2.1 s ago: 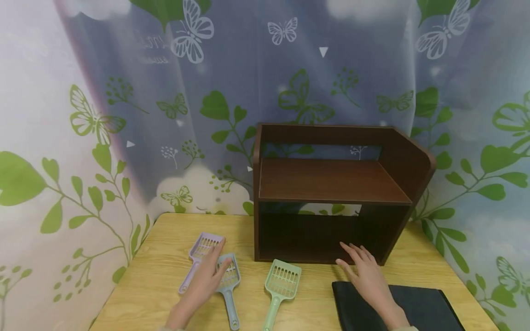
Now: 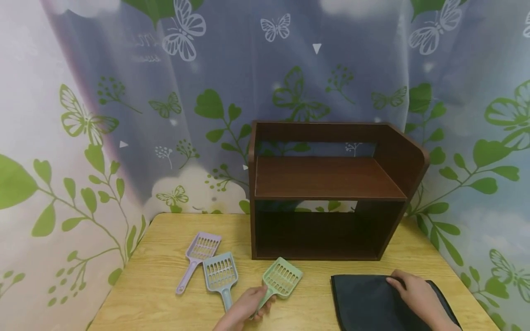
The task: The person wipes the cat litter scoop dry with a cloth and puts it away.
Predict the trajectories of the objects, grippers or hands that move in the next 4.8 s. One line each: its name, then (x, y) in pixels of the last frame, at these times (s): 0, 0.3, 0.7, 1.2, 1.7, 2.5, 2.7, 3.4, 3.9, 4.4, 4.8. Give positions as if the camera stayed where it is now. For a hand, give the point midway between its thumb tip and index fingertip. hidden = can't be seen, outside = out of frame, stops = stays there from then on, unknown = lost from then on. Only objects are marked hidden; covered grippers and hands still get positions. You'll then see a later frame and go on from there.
green litter scoop: (277, 283) (280, 282) (280, 276) (277, 273) (276, 269) (280, 265) (281, 263) (284, 260) (285, 259) (286, 260) (284, 256)
dark cloth: (389, 304) (383, 297) (374, 285) (360, 277) (353, 272) (348, 270) (347, 260) (325, 255) (328, 259) (334, 256) (326, 256)
left hand: (271, 287) (271, 285) (270, 280) (268, 276) (266, 272) (269, 268) (270, 268) (278, 262) stops
right hand: (380, 276) (381, 268) (381, 252) (369, 246) (361, 241) (343, 232) (332, 228) (283, 247) (283, 245) (289, 238) (280, 248)

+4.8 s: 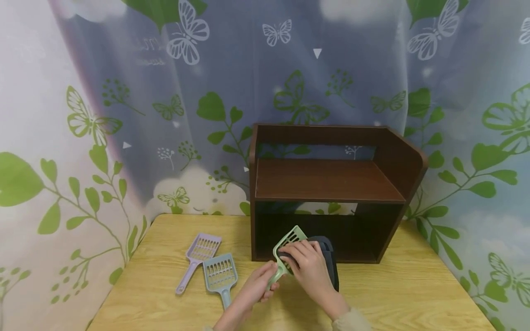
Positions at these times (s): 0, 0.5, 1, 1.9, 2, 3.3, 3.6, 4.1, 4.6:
green litter scoop: (284, 257) (283, 260) (287, 262) (287, 264) (285, 260) (295, 268) (294, 274) (301, 284) (297, 278)
dark cloth: (325, 257) (326, 258) (343, 257) (327, 272) (327, 273) (310, 271) (311, 268) (305, 263) (304, 270)
left hand: (280, 262) (276, 262) (281, 265) (279, 266) (277, 263) (282, 271) (281, 274) (284, 278) (277, 276)
right hand: (280, 249) (287, 263) (298, 251) (297, 240) (297, 242) (313, 229) (307, 232) (286, 254) (298, 244)

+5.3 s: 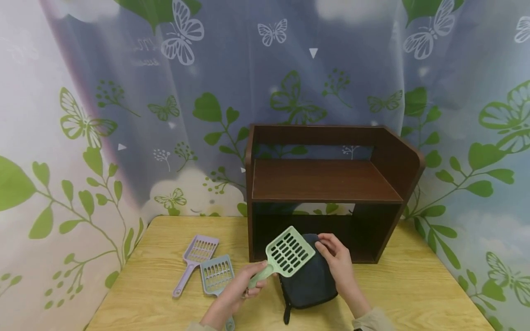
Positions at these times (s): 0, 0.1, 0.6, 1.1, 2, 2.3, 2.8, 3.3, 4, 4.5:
green litter scoop: (283, 257) (281, 253) (283, 246) (283, 242) (289, 252) (286, 244) (286, 210) (287, 178) (284, 169) (286, 169)
dark cloth: (309, 275) (306, 275) (297, 275) (288, 288) (312, 268) (317, 266) (323, 271) (325, 273) stops
left hand: (273, 263) (272, 259) (277, 255) (278, 251) (279, 261) (276, 253) (276, 220) (278, 186) (286, 175) (287, 173)
right hand: (313, 236) (315, 237) (311, 241) (299, 253) (322, 233) (327, 233) (330, 236) (331, 238) stops

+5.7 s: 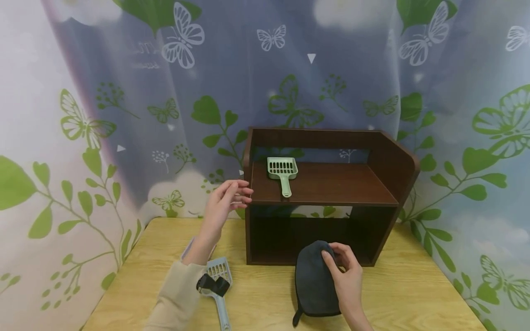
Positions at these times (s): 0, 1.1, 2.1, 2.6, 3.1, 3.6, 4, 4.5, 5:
blue litter scoop: (218, 279) (218, 279) (218, 279) (216, 283) (214, 286) (215, 283) (230, 286) (249, 277) (274, 269)
dark cloth: (317, 279) (313, 279) (314, 281) (314, 281) (313, 281) (314, 280) (319, 278) (322, 279) (324, 260)
left hand: (244, 182) (193, 259) (216, 293) (220, 288) (216, 290) (216, 289) (224, 290) (242, 279) (265, 269)
right hand: (323, 243) (318, 243) (319, 245) (319, 245) (319, 244) (320, 245) (323, 243) (322, 241) (322, 230)

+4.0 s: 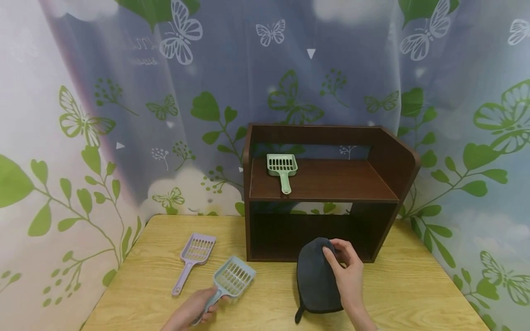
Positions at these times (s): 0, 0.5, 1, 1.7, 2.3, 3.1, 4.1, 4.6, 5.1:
blue litter scoop: (229, 283) (248, 274) (274, 266) (285, 264) (287, 264) (286, 264) (283, 258) stops
dark cloth: (319, 275) (321, 276) (324, 257) (314, 243) (320, 243) (321, 244) (347, 274) (325, 280) (326, 251)
left hand: (225, 287) (242, 276) (265, 266) (281, 264) (283, 264) (283, 264) (274, 258) (278, 258) (284, 260)
right hand: (323, 240) (321, 238) (322, 227) (286, 250) (289, 247) (283, 247) (304, 252) (302, 235) (283, 244)

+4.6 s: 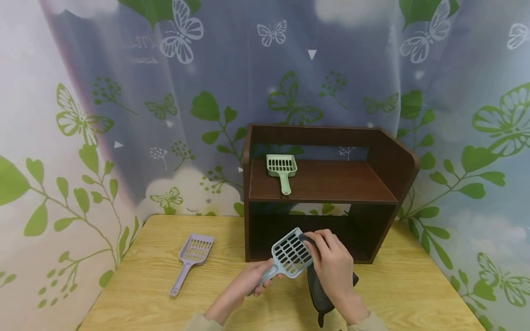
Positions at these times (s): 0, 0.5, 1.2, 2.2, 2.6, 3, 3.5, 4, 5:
blue litter scoop: (287, 259) (286, 259) (285, 257) (288, 253) (290, 257) (296, 271) (298, 280) (299, 286) (288, 255)
dark cloth: (325, 281) (325, 252) (322, 249) (316, 277) (313, 277) (313, 270) (325, 278) (324, 262) (312, 273)
left hand: (277, 259) (284, 261) (277, 261) (277, 258) (278, 262) (280, 272) (281, 275) (282, 278) (277, 261)
right hand: (302, 236) (283, 245) (293, 260) (328, 236) (323, 231) (316, 228) (298, 246) (283, 257) (320, 233)

